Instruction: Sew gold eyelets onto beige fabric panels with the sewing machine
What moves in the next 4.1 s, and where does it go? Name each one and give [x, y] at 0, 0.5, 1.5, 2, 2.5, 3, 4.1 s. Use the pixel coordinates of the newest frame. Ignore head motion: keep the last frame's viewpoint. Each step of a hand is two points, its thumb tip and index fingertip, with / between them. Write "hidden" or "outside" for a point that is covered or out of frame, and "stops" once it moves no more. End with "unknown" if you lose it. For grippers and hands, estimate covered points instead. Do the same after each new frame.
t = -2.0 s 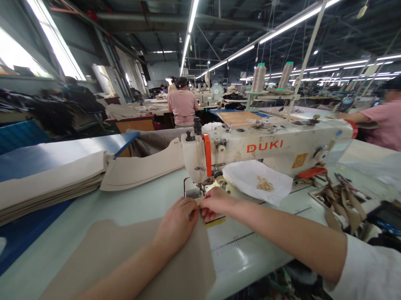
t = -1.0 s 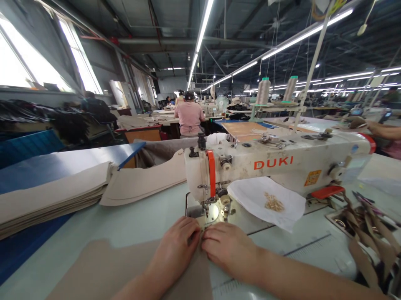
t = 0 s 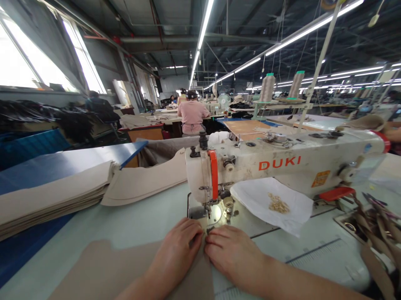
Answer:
beige fabric panel: [133, 277] [133, 277] [131, 289] [148, 260] [148, 253] [146, 267] [149, 257]
left hand: [201, 232]/[203, 241] [204, 233]/[205, 240] [203, 237]/[209, 239] [208, 219]/[213, 220] [208, 216]/[213, 217] [206, 220]/[212, 219] [206, 219]/[210, 214]
right hand: [207, 257]/[207, 256] [207, 258]/[207, 257] [208, 254]/[208, 251] [214, 232]/[213, 232] [215, 230]/[213, 229] [214, 236]/[212, 234] [214, 234]/[213, 235]

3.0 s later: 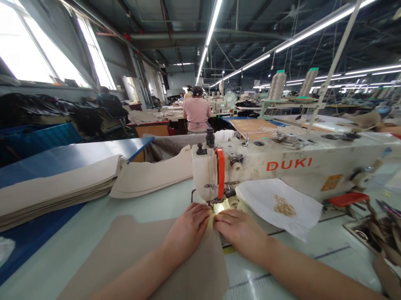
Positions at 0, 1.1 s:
beige fabric panel: [150, 258] [153, 249]

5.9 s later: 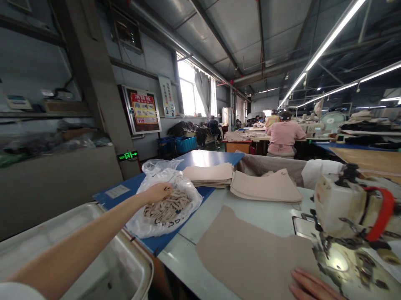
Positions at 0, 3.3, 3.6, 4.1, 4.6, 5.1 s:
beige fabric panel: hidden [254, 228] [252, 229] [246, 239] stops
small beige fabric tab: hidden [312, 231] [312, 230] [327, 251] [332, 254] [326, 249]
gold eyelet ring: hidden hidden hidden outside [336, 250] [332, 249]
left hand: [175, 192]/[171, 193] [317, 245]/[315, 255] [317, 245]/[319, 256] [324, 252]/[325, 259] [334, 256]/[327, 258] [326, 251]/[320, 252]

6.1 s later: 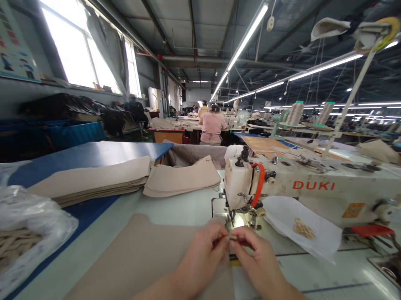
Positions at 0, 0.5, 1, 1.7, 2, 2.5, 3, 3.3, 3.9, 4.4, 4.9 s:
beige fabric panel: [157, 262] [157, 262] [157, 262] [157, 262] [157, 262] [157, 262] [157, 262] [156, 262] [157, 276] [154, 279] [158, 274]
small beige fabric tab: [228, 237] [230, 240] [225, 231] [226, 240] [228, 235] [228, 235] [228, 236] [229, 235] [225, 233] [228, 228] hidden
left hand: [228, 240]/[229, 249] [234, 241]/[228, 244] [230, 227]/[227, 227] [223, 243]/[223, 241] [230, 241]/[221, 239] [230, 239]/[221, 235] [226, 239]/[223, 236] [217, 235]/[220, 226] [221, 242]/[224, 238] [225, 236]/[227, 246] [224, 236]/[227, 245]
right hand: [234, 242]/[230, 240] [233, 240]/[232, 241] [231, 230]/[232, 233] [231, 245]/[233, 244] [235, 239]/[236, 244] [233, 238]/[234, 240] [235, 238]/[233, 243] [235, 238]/[235, 241] [225, 238]/[231, 240] [231, 235]/[230, 239] [241, 267]/[237, 264]

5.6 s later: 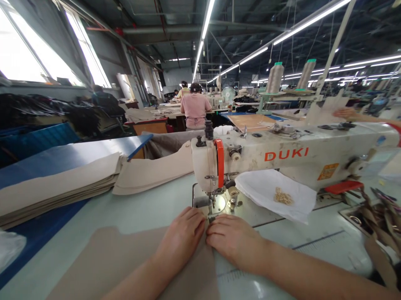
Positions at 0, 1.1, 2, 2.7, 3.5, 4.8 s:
beige fabric panel: [137, 267] [134, 272] [157, 239] [156, 248] [155, 244] [152, 247]
left hand: [206, 219]/[207, 229] [204, 224]/[210, 226] [214, 207]/[218, 210] [213, 207]/[217, 210] [210, 214]/[216, 207] [211, 209]/[215, 207]
right hand: [209, 247]/[209, 247] [210, 239]/[207, 237] [220, 220]/[216, 219] [219, 221]/[215, 219] [218, 226]/[216, 228] [219, 222]/[216, 223]

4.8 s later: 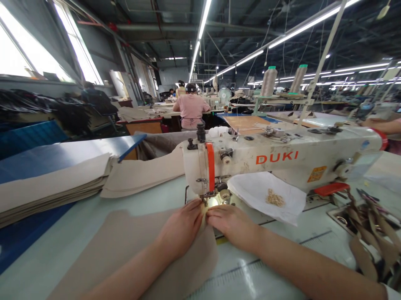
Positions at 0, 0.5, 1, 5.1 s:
beige fabric panel: [138, 254] outside [55, 200] [136, 178]
left hand: [202, 212]/[206, 209] [181, 253]/[192, 224] [43, 239]/[67, 200] unknown
right hand: [210, 225]/[207, 226] [198, 257]/[194, 256] [196, 250]/[187, 249] [263, 191]/[263, 195]

